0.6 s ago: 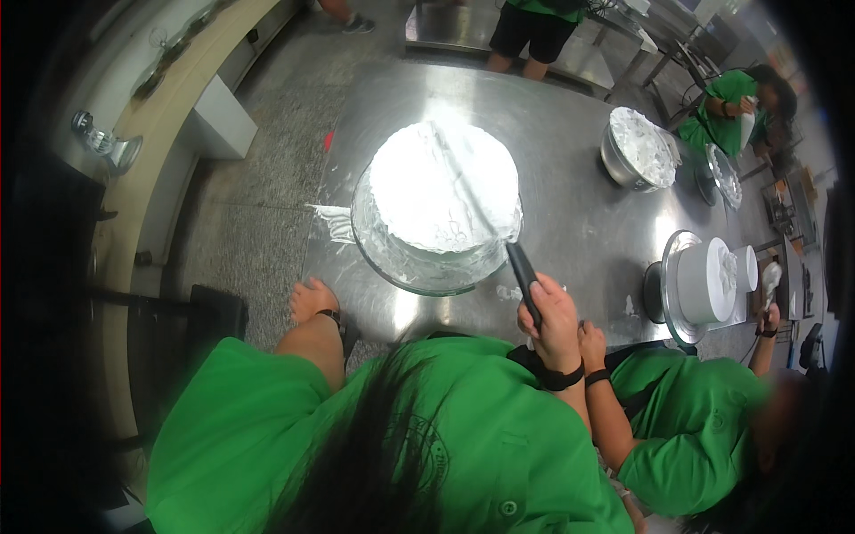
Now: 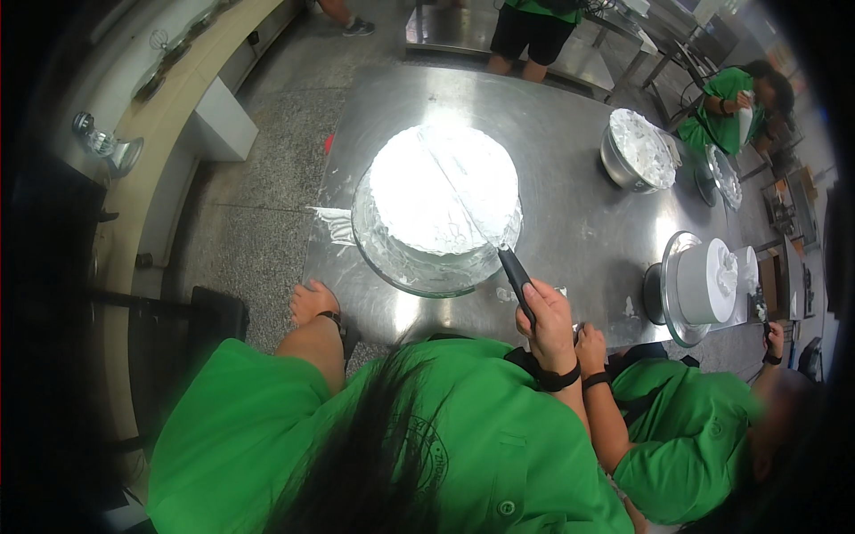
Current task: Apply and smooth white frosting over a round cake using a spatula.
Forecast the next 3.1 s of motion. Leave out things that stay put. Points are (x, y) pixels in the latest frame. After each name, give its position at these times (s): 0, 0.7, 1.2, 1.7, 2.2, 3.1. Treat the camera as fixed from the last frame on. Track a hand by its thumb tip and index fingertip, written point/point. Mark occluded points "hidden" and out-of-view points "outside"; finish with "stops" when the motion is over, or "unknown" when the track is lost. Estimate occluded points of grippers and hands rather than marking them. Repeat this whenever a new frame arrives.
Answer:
long metal icing spatula with black handle: (478, 220) (485, 202) (478, 200) (463, 206) (453, 213) (429, 240)
right hand: (523, 290)/(509, 284) (537, 297)/(520, 276) (530, 293)/(513, 275) (524, 297)/(510, 276) (527, 303)/(507, 282) (500, 302)/(486, 290)

